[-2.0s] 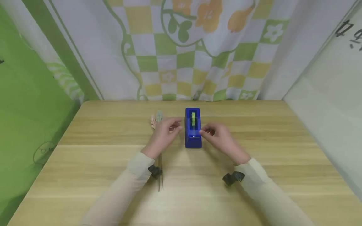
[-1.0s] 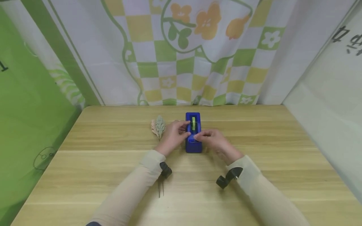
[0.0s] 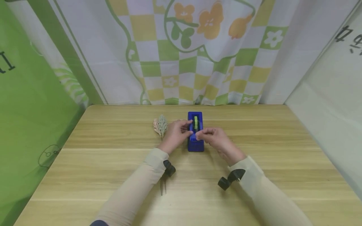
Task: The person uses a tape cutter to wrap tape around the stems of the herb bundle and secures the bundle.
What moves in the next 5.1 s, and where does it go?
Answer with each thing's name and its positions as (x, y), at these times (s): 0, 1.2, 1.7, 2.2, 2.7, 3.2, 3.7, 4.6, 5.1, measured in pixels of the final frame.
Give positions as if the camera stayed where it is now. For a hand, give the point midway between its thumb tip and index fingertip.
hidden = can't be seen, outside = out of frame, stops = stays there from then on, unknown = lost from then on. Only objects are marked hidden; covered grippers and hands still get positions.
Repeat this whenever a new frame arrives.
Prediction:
strip of clear tape: (197, 131) (198, 135) (198, 138) (198, 140) (198, 143) (198, 146) (198, 149) (198, 152) (198, 155)
right hand: (198, 135) (201, 143) (201, 147) (201, 151) (201, 155) (200, 161) (200, 165) (201, 174) (201, 180)

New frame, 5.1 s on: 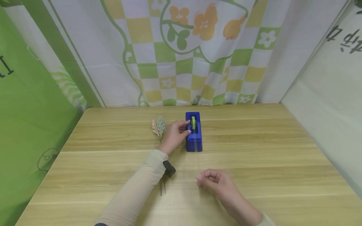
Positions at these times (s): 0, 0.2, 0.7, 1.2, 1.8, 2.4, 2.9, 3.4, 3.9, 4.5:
pink and green herb bundle: (159, 129) (159, 129) (159, 129) (160, 132) (163, 130) (162, 118) (168, 130) (176, 154) (173, 156) (191, 164)
strip of clear tape: (196, 154) (196, 156) (196, 155) (197, 156) (197, 156) (197, 156) (198, 156) (198, 163) (198, 156) (197, 149)
left hand: (193, 125) (193, 125) (187, 125) (166, 148) (160, 153) (149, 141) (144, 149) (149, 164) (146, 165) (162, 169)

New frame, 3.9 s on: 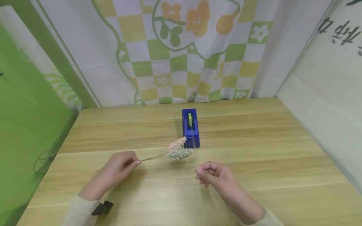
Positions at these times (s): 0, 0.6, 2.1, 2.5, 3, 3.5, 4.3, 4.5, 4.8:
pink and green herb bundle: (171, 153) (189, 160) (227, 161) stops
left hand: (143, 163) (160, 167) (196, 164) (195, 166) (195, 168) (195, 168) (198, 165) stops

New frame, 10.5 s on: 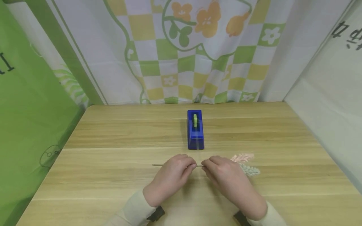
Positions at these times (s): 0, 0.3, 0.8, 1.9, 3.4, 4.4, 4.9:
left hand: (198, 165) (198, 165) (197, 165) (198, 165) (198, 161) (197, 160) (198, 158)

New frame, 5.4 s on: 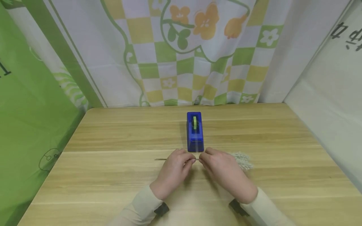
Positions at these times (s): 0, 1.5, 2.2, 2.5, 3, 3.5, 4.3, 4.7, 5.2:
pink and green herb bundle: (239, 161) (238, 156) (236, 153) (238, 155) (238, 155) (234, 149) (233, 150) (233, 149) (231, 148)
left hand: (197, 160) (198, 156) (198, 154) (198, 154) (199, 153) (199, 152) (198, 148) (194, 138) (197, 139)
right hand: (204, 161) (204, 156) (203, 155) (203, 154) (204, 153) (201, 149) stops

